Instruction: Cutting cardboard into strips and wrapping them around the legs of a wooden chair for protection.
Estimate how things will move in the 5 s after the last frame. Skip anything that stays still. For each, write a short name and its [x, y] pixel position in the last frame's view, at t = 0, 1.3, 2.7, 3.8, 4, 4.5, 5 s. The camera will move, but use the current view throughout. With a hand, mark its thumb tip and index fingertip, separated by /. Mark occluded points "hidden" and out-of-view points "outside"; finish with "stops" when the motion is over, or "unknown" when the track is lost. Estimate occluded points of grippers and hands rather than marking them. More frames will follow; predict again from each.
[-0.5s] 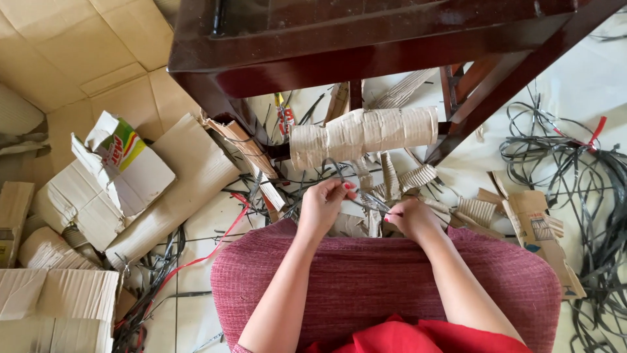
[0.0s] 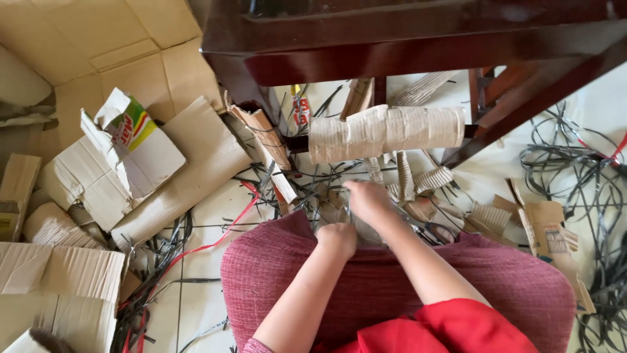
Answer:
black plastic strap: [347, 208] [403, 193] [378, 237] hidden hidden hidden hidden
left hand: [346, 233]/[348, 239] [350, 173]/[361, 183] [375, 191]/[383, 195] [423, 281]/[431, 254] [429, 284]/[438, 255] [394, 274]/[359, 248] [391, 267]/[371, 258]
right hand: [354, 195]/[344, 189] [456, 189]/[456, 186] [382, 231]/[378, 216] outside [611, 183]/outside [346, 201]/[340, 188] [351, 191]/[350, 193]

